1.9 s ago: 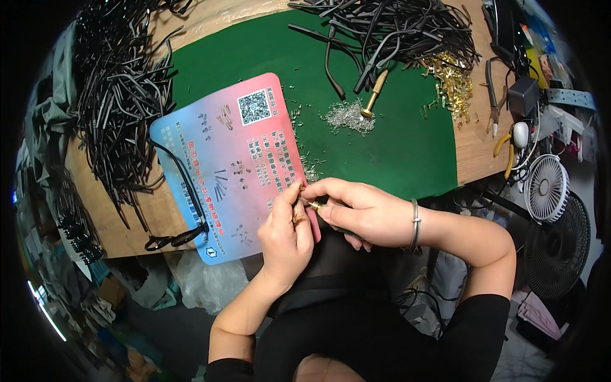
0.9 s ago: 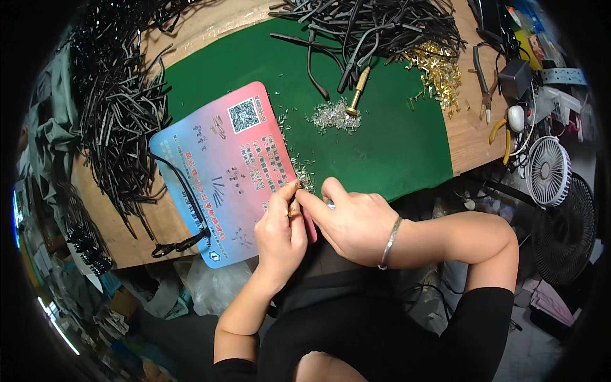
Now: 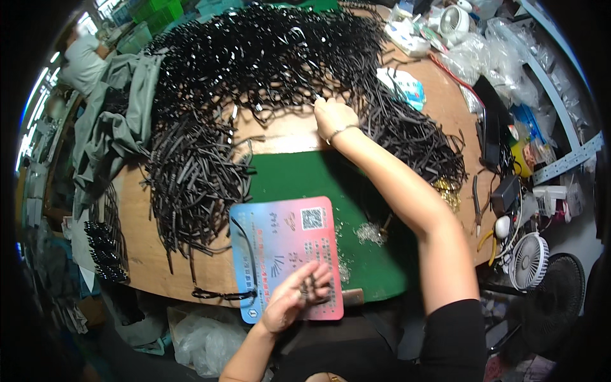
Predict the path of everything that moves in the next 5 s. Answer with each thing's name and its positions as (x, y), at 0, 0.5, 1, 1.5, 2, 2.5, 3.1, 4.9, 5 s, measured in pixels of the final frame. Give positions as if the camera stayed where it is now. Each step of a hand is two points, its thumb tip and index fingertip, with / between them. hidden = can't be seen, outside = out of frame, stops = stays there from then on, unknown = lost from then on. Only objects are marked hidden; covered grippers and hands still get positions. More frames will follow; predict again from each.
small brass-tipped screwdriver: (378, 260) (383, 253) (352, 311) (371, 293) (364, 265) (364, 265) hidden hidden hidden
black eyeglass front: hidden (364, 262) (330, 298) (324, 311) (322, 313) (322, 311) (315, 316) (311, 269) (311, 269)
black temple arm: (309, 288) (292, 291) (269, 265) (307, 311) (290, 302) (292, 300) (276, 271) (271, 227) (271, 227)
black temple arm: hidden hidden (305, 297) (302, 320) (308, 325) (311, 322) (294, 317) (264, 313) (263, 314)
left hand: (298, 291)/(315, 263) (302, 269)/(301, 271) (311, 265)/(310, 261) (312, 279)/(318, 269) (312, 280)/(315, 274) (313, 278)/(318, 272) (315, 275)/(317, 271) (289, 285)/(279, 269) (290, 286)/(281, 274)
right hand: (319, 114)/(323, 111) (368, 265)/(361, 257) (343, 323)/(339, 313) (358, 302)/(355, 287) (358, 277)/(347, 256) (357, 275)/(346, 251) (343, 291)/(326, 278) (369, 278)/(361, 261) (369, 277)/(360, 261)

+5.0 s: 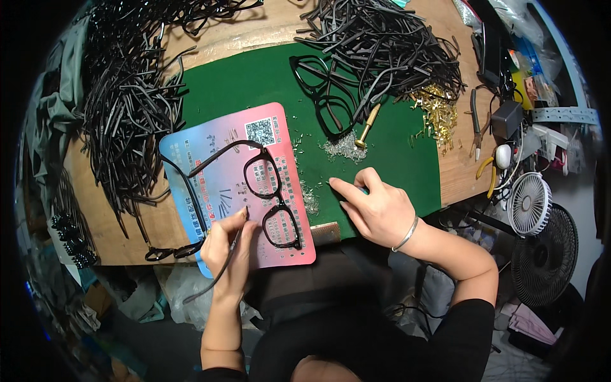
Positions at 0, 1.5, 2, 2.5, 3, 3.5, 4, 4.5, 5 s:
small brass-tipped screwdriver: hidden (354, 191) (333, 236) (324, 242) (326, 240) (333, 223) (337, 215) (338, 212) (403, 133)
black eyeglass front: (276, 199) (274, 201) (284, 199) (284, 199) (287, 200) (217, 230) (153, 259) (178, 249) (178, 249)
black temple arm: (220, 152) (205, 159) (216, 155) (222, 151) (226, 149) (209, 168) (194, 186) stops
black temple arm: (224, 265) (274, 295) (279, 298) (274, 295) (272, 293) hidden hidden hidden hidden
left hand: (252, 224)/(238, 210) (298, 248)/(293, 244) (293, 248)/(292, 247) (295, 247)/(291, 246) (295, 248)/(291, 248) (257, 300)/(245, 292) (211, 234)/(200, 232) (139, 168)/(138, 166) (139, 207)/(130, 188)
right hand: (350, 206)/(338, 184) (343, 205)/(326, 189) (332, 251)/(306, 243) (328, 249)/(304, 241) (325, 247)/(305, 234) (336, 233)/(322, 208) (337, 226)/(327, 207) (336, 224)/(330, 206) (404, 143)/(410, 131)

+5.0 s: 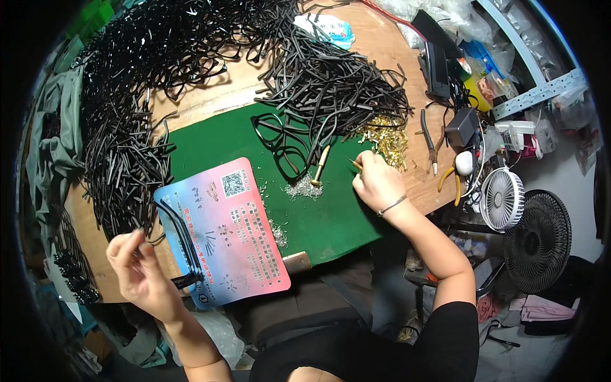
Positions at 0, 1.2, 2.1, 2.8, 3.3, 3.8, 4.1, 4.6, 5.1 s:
small brass-tipped screwdriver: (359, 165) (320, 249) hidden hidden hidden (289, 255) (294, 256) (311, 252) (318, 235)
black temple arm: (143, 239) (297, 277) (275, 256) (269, 259) (270, 259) (271, 258) (271, 259) (258, 252) hidden
left hand: (142, 242)/(134, 228) (297, 282)/(304, 267) (274, 259)/(276, 241) (272, 257)/(271, 242) (272, 254)/(269, 239) (271, 253)/(269, 238) (271, 254)/(269, 239) (257, 249)/(255, 231) (313, 152)/(300, 148)
right hand: (361, 174)/(365, 162) (298, 269)/(304, 264) unknown

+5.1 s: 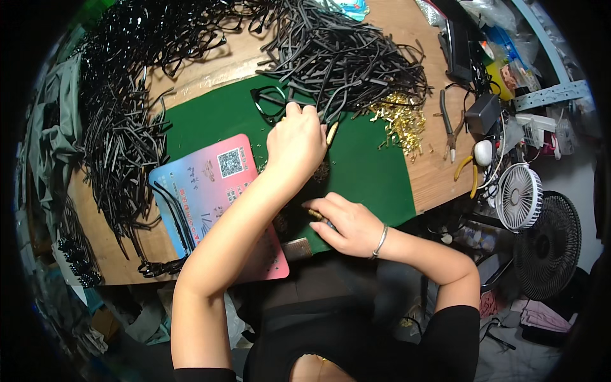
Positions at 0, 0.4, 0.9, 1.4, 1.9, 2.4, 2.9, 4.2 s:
small brass-tipped screwdriver: (323, 220) (354, 192) (394, 156) (314, 235) (316, 233) (299, 225) (321, 207) (335, 197)
black temple arm: hidden hidden hidden (272, 270) (269, 263) (270, 261) (259, 244) (253, 244)
black temple arm: (291, 103) (276, 148) (209, 267) (288, 262) (288, 261) (284, 253) (266, 235) (265, 233)
left hand: (322, 129)/(307, 124) (274, 179)/(266, 176) (236, 261)/(235, 253) (286, 265)/(301, 253) (289, 263)/(304, 257) (285, 257)/(294, 238) (269, 240)/(272, 222) (265, 237)/(271, 221)
right hand: (317, 226)/(313, 207) (367, 187)/(368, 182) (374, 175)/(377, 167) (298, 251)/(299, 242) (301, 253)/(302, 243) (282, 245)/(287, 237) (311, 231)/(310, 187) (330, 207)/(312, 186)

